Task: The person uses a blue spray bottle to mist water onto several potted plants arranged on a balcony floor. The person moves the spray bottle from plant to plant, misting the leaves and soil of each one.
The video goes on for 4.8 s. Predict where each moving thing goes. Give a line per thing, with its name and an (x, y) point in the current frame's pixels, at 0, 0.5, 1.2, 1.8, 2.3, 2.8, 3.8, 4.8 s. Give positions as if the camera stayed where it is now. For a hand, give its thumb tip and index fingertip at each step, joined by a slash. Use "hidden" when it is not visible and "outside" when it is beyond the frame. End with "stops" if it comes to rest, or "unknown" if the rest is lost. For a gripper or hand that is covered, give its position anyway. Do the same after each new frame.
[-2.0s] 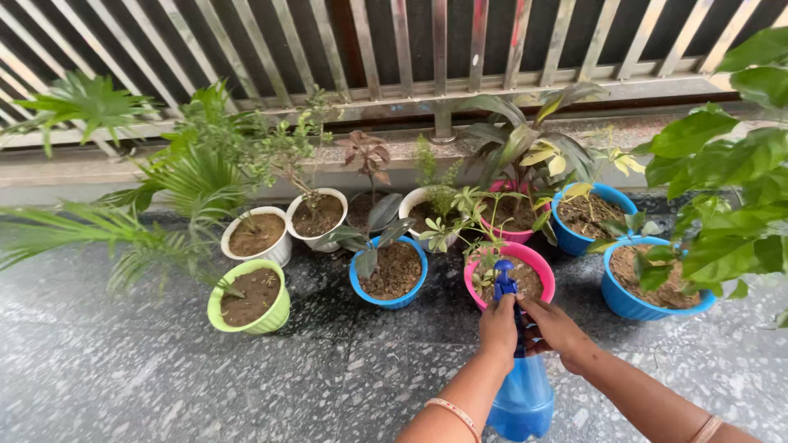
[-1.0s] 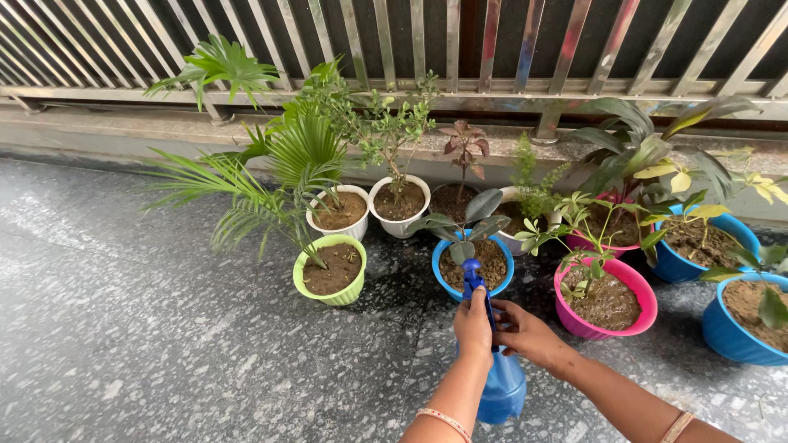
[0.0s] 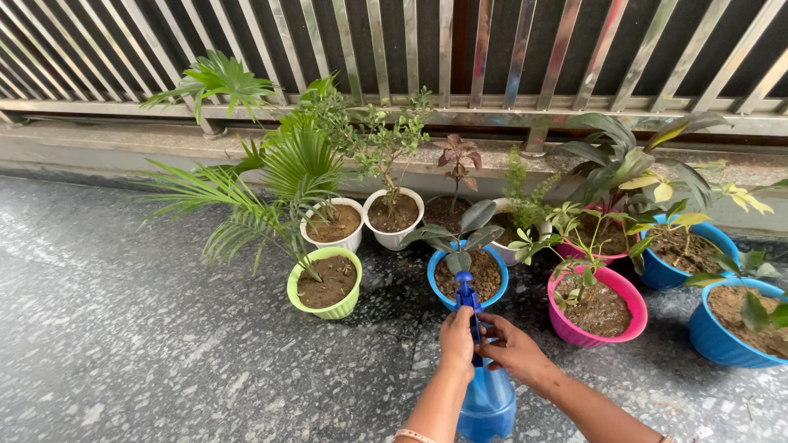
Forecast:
blue spray bottle: (483, 381) (482, 378) (485, 380) (490, 376) (485, 373) (461, 392) (424, 348) (375, 388)
left hand: (468, 308)/(474, 316) (465, 302)/(473, 315) (470, 304)/(479, 314) (469, 293)/(480, 305) (473, 290)/(479, 300) (445, 306)/(454, 322) (450, 271)/(447, 299) (367, 295)/(377, 313)
right hand: (477, 346)/(480, 318) (477, 346)/(476, 319) (480, 346)/(479, 318) (477, 326)/(476, 309) (478, 319)/(478, 308) (447, 340)/(449, 329) (450, 301)/(445, 307) (361, 342)/(371, 340)

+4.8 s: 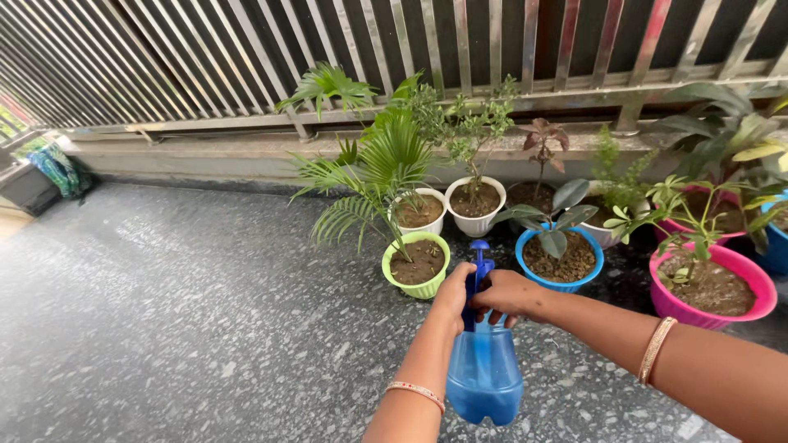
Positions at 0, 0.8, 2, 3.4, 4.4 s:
blue spray bottle: (483, 348) (488, 270) (491, 266) (488, 263) (491, 249)
left hand: (470, 265)/(480, 282) (473, 213)/(482, 227) (477, 218)/(484, 228) (478, 214)/(485, 221) (463, 203)/(490, 211)
right hand: (470, 305)/(476, 306) (492, 257)/(489, 224) (490, 251)/(488, 214) (487, 237)/(487, 205) (483, 228)/(486, 194)

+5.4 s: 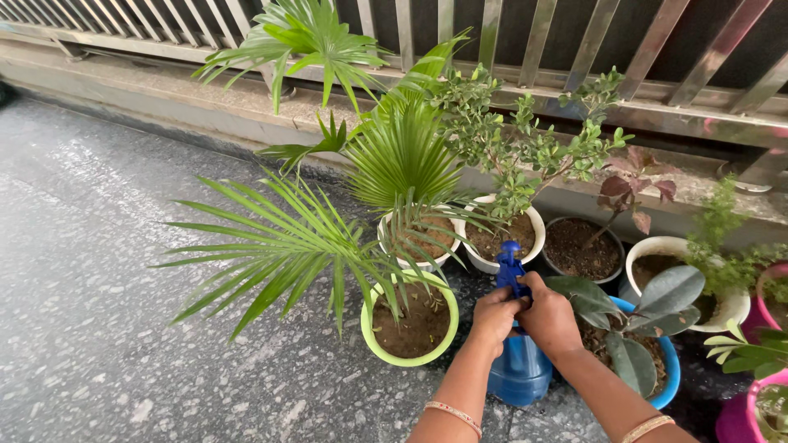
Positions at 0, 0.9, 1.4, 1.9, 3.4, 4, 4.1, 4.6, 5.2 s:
blue spray bottle: (517, 346) (519, 348) (519, 348) (519, 349) (523, 350) (519, 299) stops
left hand: (526, 297)/(530, 295) (526, 303)/(530, 296) (528, 303)/(531, 297) (529, 304)/(533, 299) (534, 304)/(532, 300) (556, 315)/(558, 301) (550, 312)/(552, 299) (546, 309)/(550, 294) (551, 310)/(555, 293)
right hand: (519, 303)/(522, 274) (522, 307)/(525, 280) (528, 309)/(529, 271) (528, 311)/(530, 278) (533, 303)/(546, 277) (558, 279)/(591, 276) (558, 282)/(591, 273) (555, 284)/(593, 272) (558, 281)/(585, 273)

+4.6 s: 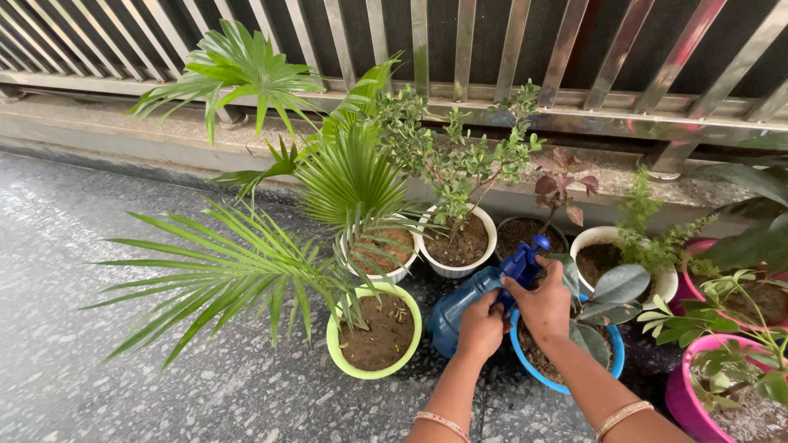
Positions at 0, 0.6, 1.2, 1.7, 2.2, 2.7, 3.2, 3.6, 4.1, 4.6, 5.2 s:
blue spray bottle: (478, 295) (478, 296) (477, 296) (473, 297) (472, 337) (462, 327) stops
left hand: (502, 304)/(505, 290) (506, 305)/(509, 288) (504, 304)/(508, 290) (501, 307)/(505, 294) (460, 275)/(463, 298) (435, 266)/(440, 272) (431, 263)/(435, 280) (431, 261)/(439, 272) stops
right hand: (505, 280)/(539, 264) (508, 277)/(532, 266) (510, 280)/(539, 266) (508, 283)/(537, 261) (464, 308)/(467, 257) (455, 307)/(453, 260) stops

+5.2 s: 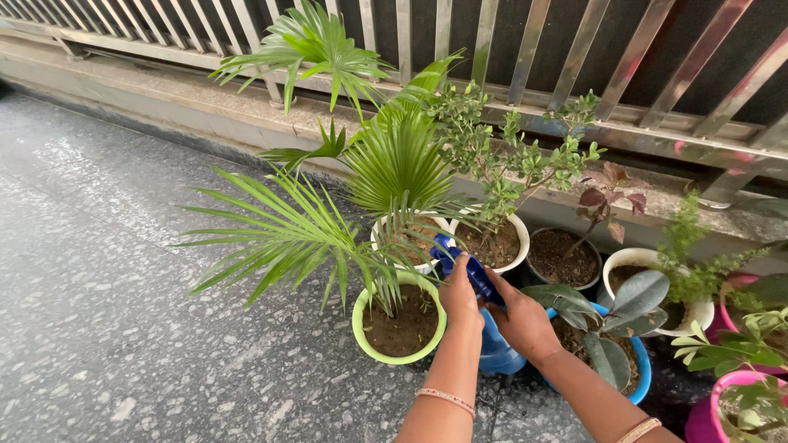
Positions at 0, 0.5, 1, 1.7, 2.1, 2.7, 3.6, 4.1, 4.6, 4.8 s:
blue spray bottle: (490, 329) (489, 332) (501, 342) (484, 420) outside outside outside outside outside outside
left hand: (465, 261)/(471, 269) (470, 263)/(472, 271) (480, 271)/(485, 282) (451, 332)/(459, 343) (441, 346)/(446, 356) (429, 352)/(437, 363) (420, 358)/(426, 368) (418, 353)/(426, 365) (414, 342)/(422, 352) (416, 343)/(422, 353)
right hand: (488, 309)/(489, 266) (488, 311)/(491, 270) (497, 320)/(501, 279) (483, 401)/(479, 347) outside/(457, 379) outside/(442, 413) outside/(435, 415) outside/(433, 411) outside/(426, 400) outside/(426, 401)

